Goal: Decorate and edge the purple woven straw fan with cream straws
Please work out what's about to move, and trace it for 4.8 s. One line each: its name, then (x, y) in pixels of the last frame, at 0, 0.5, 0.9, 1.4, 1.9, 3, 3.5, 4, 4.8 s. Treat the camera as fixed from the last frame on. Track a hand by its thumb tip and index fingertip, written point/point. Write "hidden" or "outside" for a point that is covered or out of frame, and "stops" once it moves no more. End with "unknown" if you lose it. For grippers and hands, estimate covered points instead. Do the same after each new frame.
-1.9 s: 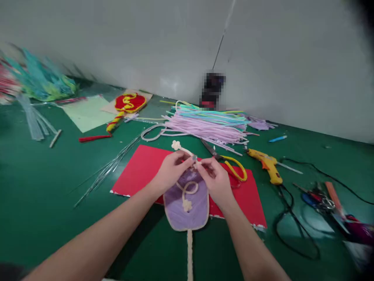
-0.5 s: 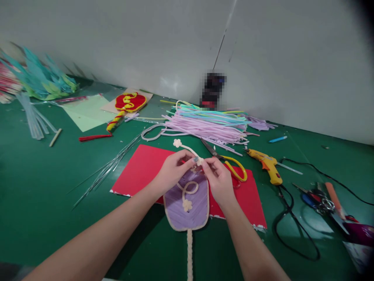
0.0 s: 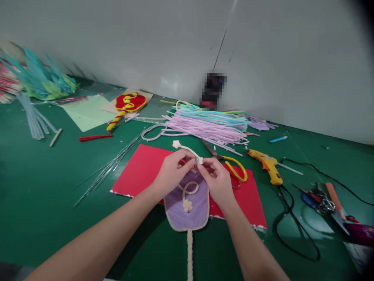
cream straw with flower-shaped ends: (189, 150) (190, 152) (196, 162) (195, 162) (197, 160) (198, 160) (197, 160) (197, 160) (198, 164)
left hand: (195, 160)/(196, 162) (192, 158)/(195, 164) (193, 161)/(197, 161) (193, 161)/(194, 165) (196, 165)/(196, 162) (194, 165)/(196, 163) (194, 163)/(197, 164) (195, 163)/(198, 167) (196, 167)/(199, 170)

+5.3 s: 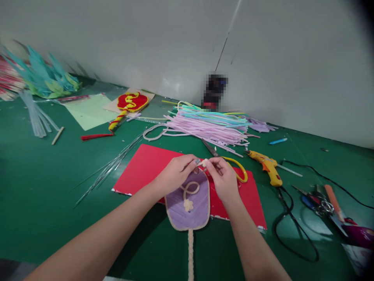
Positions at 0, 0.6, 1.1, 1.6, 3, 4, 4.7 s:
left hand: (197, 161)/(199, 169) (200, 165)/(200, 170) (199, 165)/(200, 170) (202, 168)/(202, 169) (196, 159)/(196, 170) (195, 160)/(200, 160) (194, 161)/(195, 160)

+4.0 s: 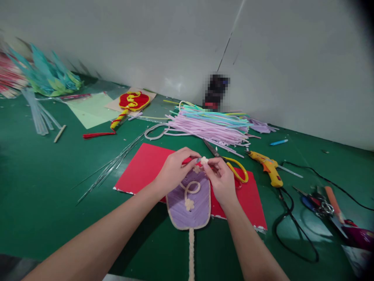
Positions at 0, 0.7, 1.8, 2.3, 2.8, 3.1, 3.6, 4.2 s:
right hand: (204, 164)/(206, 164) (203, 166)/(203, 167) (203, 166)/(203, 167) (202, 167)/(202, 167) (202, 166)/(200, 169) (206, 162)/(204, 166) (212, 160)/(204, 165) (205, 163)/(202, 166)

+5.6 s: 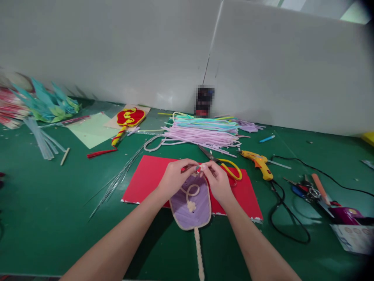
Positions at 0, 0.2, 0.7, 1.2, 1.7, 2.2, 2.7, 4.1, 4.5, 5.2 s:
cream straw with flower-shaped ends: (199, 165) (198, 162) (200, 160) (199, 160) (200, 159) (199, 160) (200, 161) (199, 158) (204, 154) (200, 164)
left hand: (196, 168)/(199, 167) (185, 153)/(192, 161) (190, 159)/(189, 163) (184, 156)/(187, 153) (184, 155)/(189, 154) (183, 154)/(188, 154) (185, 157)/(189, 155) (191, 158)/(190, 164) (184, 155)/(190, 158) (192, 165)/(195, 167)
right hand: (204, 167)/(202, 172) (211, 162)/(209, 168) (212, 161)/(209, 167) (213, 161)/(210, 166) (213, 161)/(210, 166) (213, 161)/(211, 167) (213, 161)/(210, 167) (214, 160)/(209, 168) (216, 160)/(213, 164) (209, 165)/(207, 170)

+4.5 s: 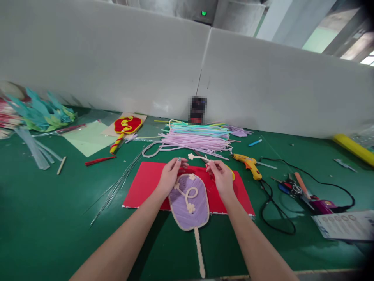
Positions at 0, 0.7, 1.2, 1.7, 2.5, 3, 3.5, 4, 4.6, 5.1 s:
cream straw with flower-shaped ends: (200, 158) (197, 166) (196, 166) (195, 165) (197, 165) (198, 165) (197, 167) (197, 167) (198, 161) (195, 162)
left hand: (182, 159)/(187, 162) (190, 168)/(193, 170) (190, 168)/(192, 167) (189, 164)/(190, 163) (191, 163)/(192, 161) (192, 166)/(193, 164) (191, 167)/(191, 167) (191, 169)/(192, 168) (177, 159)/(181, 166) (179, 161)/(183, 169)
right hand: (211, 162)/(208, 166) (205, 167)/(203, 172) (204, 167)/(203, 173) (204, 167)/(203, 174) (205, 166)/(204, 172) (206, 165)/(205, 172) (205, 166)/(205, 172) (204, 167)/(203, 173) (209, 164)/(207, 169) (206, 165)/(203, 170)

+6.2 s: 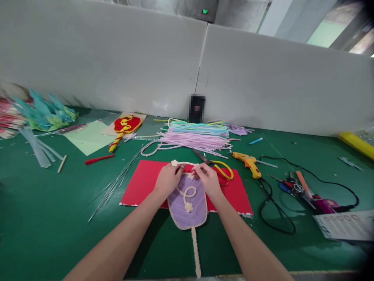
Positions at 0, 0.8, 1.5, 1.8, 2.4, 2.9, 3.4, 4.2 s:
cream straw with flower-shaped ends: (185, 162) (189, 161) (222, 152) (208, 157) (214, 155) (211, 157) stops
purple woven straw fan: (188, 201) (188, 201) (188, 201) (188, 201) (192, 177) (190, 170) (191, 173) (194, 175)
left hand: (183, 167)/(184, 173) (182, 166)/(182, 175) (178, 161)/(181, 172) (172, 172)/(171, 177) (185, 164)/(180, 163) (167, 152)/(183, 155) (181, 159)/(183, 160) (186, 164)/(187, 162)
right hand: (196, 165)/(194, 170) (200, 163)/(198, 169) (230, 158)/(226, 163) (217, 163)/(213, 168) (222, 162)/(219, 165) (217, 162)/(215, 166) stops

